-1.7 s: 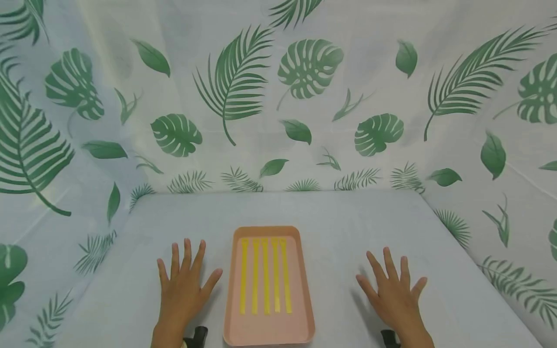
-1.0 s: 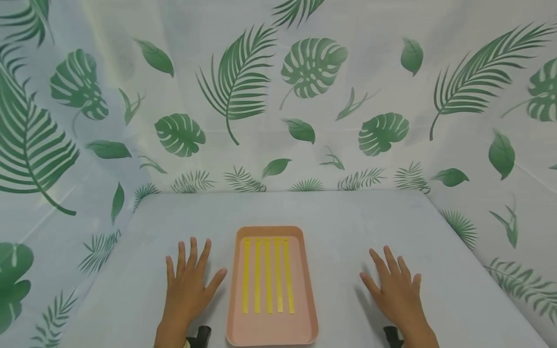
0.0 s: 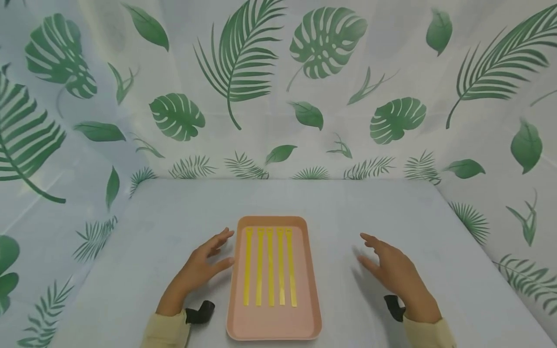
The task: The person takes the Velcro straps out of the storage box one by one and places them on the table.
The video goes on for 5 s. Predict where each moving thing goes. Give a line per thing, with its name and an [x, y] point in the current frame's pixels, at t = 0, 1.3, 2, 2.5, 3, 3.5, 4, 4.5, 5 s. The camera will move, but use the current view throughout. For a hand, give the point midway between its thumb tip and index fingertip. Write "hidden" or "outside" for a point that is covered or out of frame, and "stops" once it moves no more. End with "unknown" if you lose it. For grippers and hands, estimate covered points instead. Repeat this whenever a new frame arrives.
yellow strap: [248, 267] [248, 267] [248, 267] [248, 267] [248, 267] [248, 267] [248, 267] [248, 263] [246, 251]
right hand: [368, 247] [334, 234] [312, 229] [294, 229] [273, 237] [258, 244] [250, 249] [251, 252] [253, 245]

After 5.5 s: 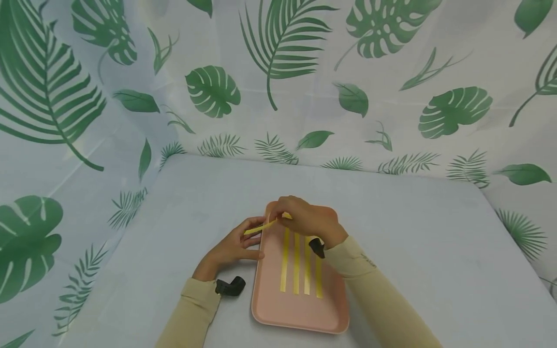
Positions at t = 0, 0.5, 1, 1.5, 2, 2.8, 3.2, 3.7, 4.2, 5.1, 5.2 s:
yellow strap: [275, 222] [286, 213] [302, 201] [325, 210] [349, 219] [367, 234] [367, 244] [365, 256] [368, 258] [368, 264] [368, 264]
right hand: [283, 222] [293, 215] [309, 214] [329, 214] [353, 216] [368, 229] [366, 238] [363, 250] [367, 254] [365, 235] [363, 233]

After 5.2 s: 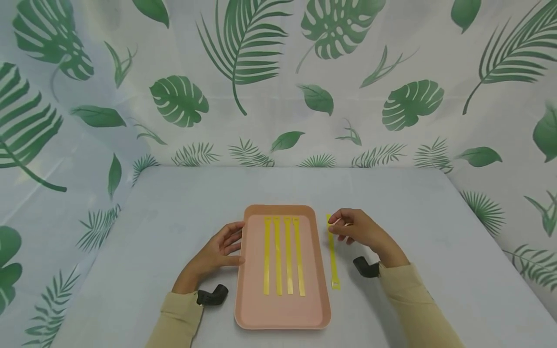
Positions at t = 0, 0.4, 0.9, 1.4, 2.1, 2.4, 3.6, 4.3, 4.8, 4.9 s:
yellow strap: [266, 255] [266, 255] [266, 255] [266, 255] [266, 255] [266, 255] [266, 253] [261, 250] [260, 229] [261, 225]
right hand: [337, 227] [328, 223] [315, 221] [302, 220] [286, 223] [280, 227] [274, 244] [271, 237] [270, 226] [271, 223]

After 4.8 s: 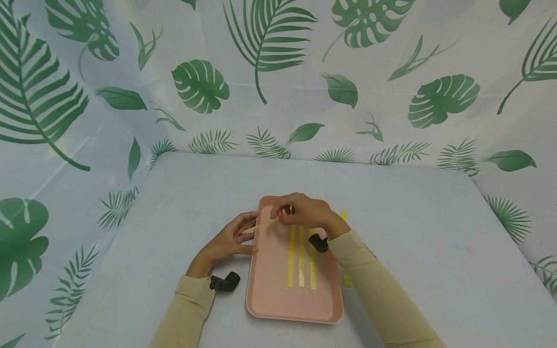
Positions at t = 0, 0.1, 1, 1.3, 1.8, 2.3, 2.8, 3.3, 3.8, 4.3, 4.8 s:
yellow strap: [275, 221] [277, 217] [301, 205] [311, 206] [329, 209] [346, 216] [357, 225] [361, 239] [361, 249] stops
right hand: [286, 219] [287, 217] [310, 206] [320, 205] [338, 207] [355, 213] [364, 222] [369, 235] [369, 244] [373, 234] [367, 226]

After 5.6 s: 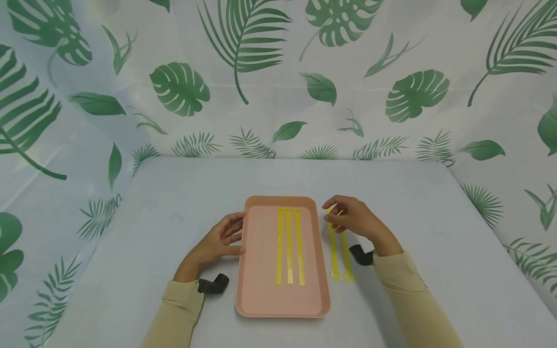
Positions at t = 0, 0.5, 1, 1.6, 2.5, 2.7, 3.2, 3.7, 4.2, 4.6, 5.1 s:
yellow strap: [279, 246] [279, 246] [279, 246] [279, 246] [279, 246] [278, 246] [275, 244] [273, 234] [270, 223] [272, 218] [270, 210]
right hand: [332, 214] [320, 211] [308, 212] [292, 219] [286, 233] [286, 233] [287, 232] [283, 229] [286, 219] [284, 216] [284, 213]

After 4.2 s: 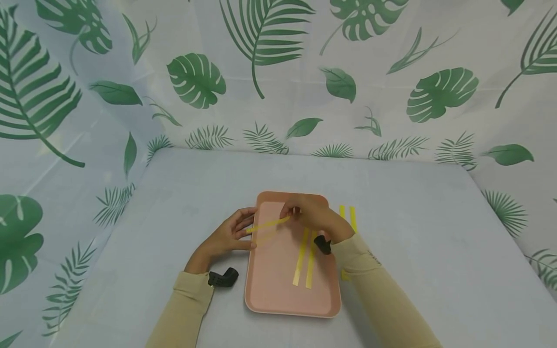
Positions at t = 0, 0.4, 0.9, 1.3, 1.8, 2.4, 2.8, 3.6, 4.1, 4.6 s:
yellow strap: [282, 220] [284, 216] [283, 208] [286, 202] [296, 202] [306, 209] [318, 212] [338, 218] [350, 221] [361, 227]
right hand: [298, 217] [296, 215] [297, 211] [298, 209] [305, 203] [315, 205] [326, 205] [347, 211] [359, 215] [370, 219]

